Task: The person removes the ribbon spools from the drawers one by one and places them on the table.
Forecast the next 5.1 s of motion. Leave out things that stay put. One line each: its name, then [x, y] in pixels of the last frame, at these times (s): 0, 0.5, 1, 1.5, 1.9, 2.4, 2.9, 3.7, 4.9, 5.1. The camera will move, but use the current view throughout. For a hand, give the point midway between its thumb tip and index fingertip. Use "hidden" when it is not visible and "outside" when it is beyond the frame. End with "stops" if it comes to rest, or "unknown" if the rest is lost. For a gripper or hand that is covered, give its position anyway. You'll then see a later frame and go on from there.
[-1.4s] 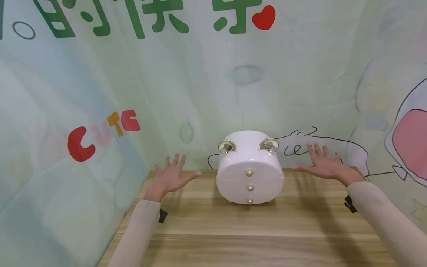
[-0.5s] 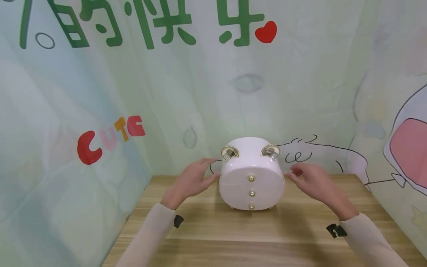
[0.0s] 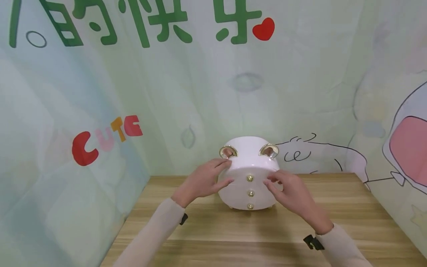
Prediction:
white arched drawer with gold knob: [250, 177] [250, 177] [250, 177] [250, 176] [251, 176] [251, 178] [253, 183] [255, 192] [257, 199] [256, 199]
dark green ribbon spool: hidden hidden hidden hidden hidden hidden [250, 173] [251, 184] [254, 192] [253, 192]
right hand: [257, 181] [242, 183] [241, 180] [240, 178] [240, 177] [242, 181] [244, 188] [245, 200] [246, 213] [246, 213]

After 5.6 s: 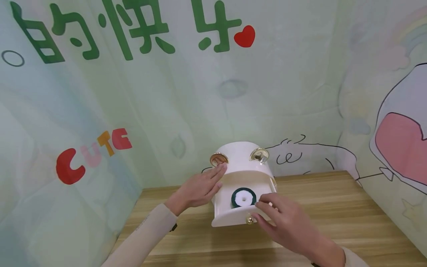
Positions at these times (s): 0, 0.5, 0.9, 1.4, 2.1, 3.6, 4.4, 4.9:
dark green ribbon spool: [244, 199] [244, 199] [244, 199] [244, 199] [242, 200] [248, 192] [272, 176] [284, 173]
right hand: [245, 211] [241, 198] [241, 198] [237, 194] [233, 202] [236, 195] [258, 180] [268, 175]

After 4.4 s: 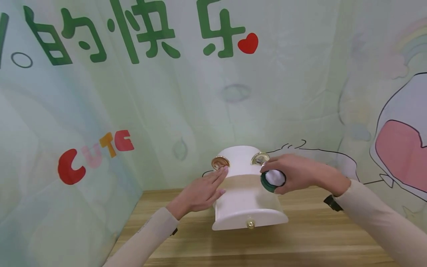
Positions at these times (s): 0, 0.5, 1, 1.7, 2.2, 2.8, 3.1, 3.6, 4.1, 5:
dark green ribbon spool: [274, 179] [286, 176] [294, 180] [294, 188] [292, 191] [288, 196] [285, 195] [282, 194] [283, 194] [287, 196]
right hand: [260, 183] [270, 179] [278, 182] [279, 188] [278, 192] [275, 198] [272, 198] [270, 196] [270, 195] [272, 188]

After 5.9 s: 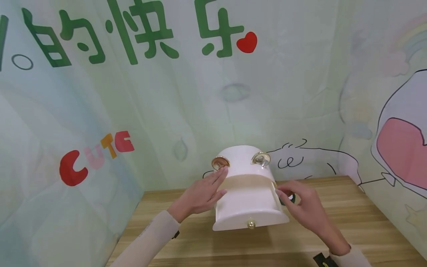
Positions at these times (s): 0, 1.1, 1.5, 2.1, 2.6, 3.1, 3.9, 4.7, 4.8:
white arched drawer with gold knob: [250, 208] [250, 208] [249, 208] [250, 207] [248, 203] [248, 197] [246, 190] [245, 186] [245, 186]
right hand: [268, 191] [236, 232] [238, 227] [238, 226] [239, 217] [236, 205] [233, 196] [233, 190] [233, 190]

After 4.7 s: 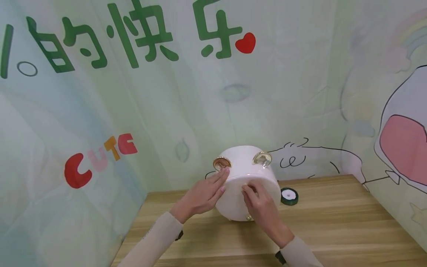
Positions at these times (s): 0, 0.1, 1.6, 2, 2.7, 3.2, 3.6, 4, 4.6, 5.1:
white rectangular drawer with gold knob: [243, 205] [243, 205] [247, 204] [247, 203] [248, 204] [248, 207] [249, 211] [250, 214] [251, 219] [252, 222]
pink ribbon spool: hidden hidden hidden hidden hidden [241, 198] [241, 203] [242, 207] [243, 214] [244, 218]
right hand: [234, 190] [235, 190] [237, 205] [237, 203] [237, 206] [237, 213] [238, 220] [238, 225] [239, 237] [241, 242]

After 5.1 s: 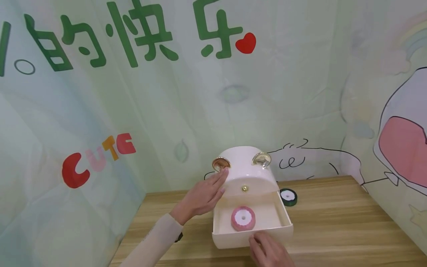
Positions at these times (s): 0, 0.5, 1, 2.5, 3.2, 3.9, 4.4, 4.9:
right hand: [240, 243] [241, 250] [234, 249] [238, 216] [231, 227] stops

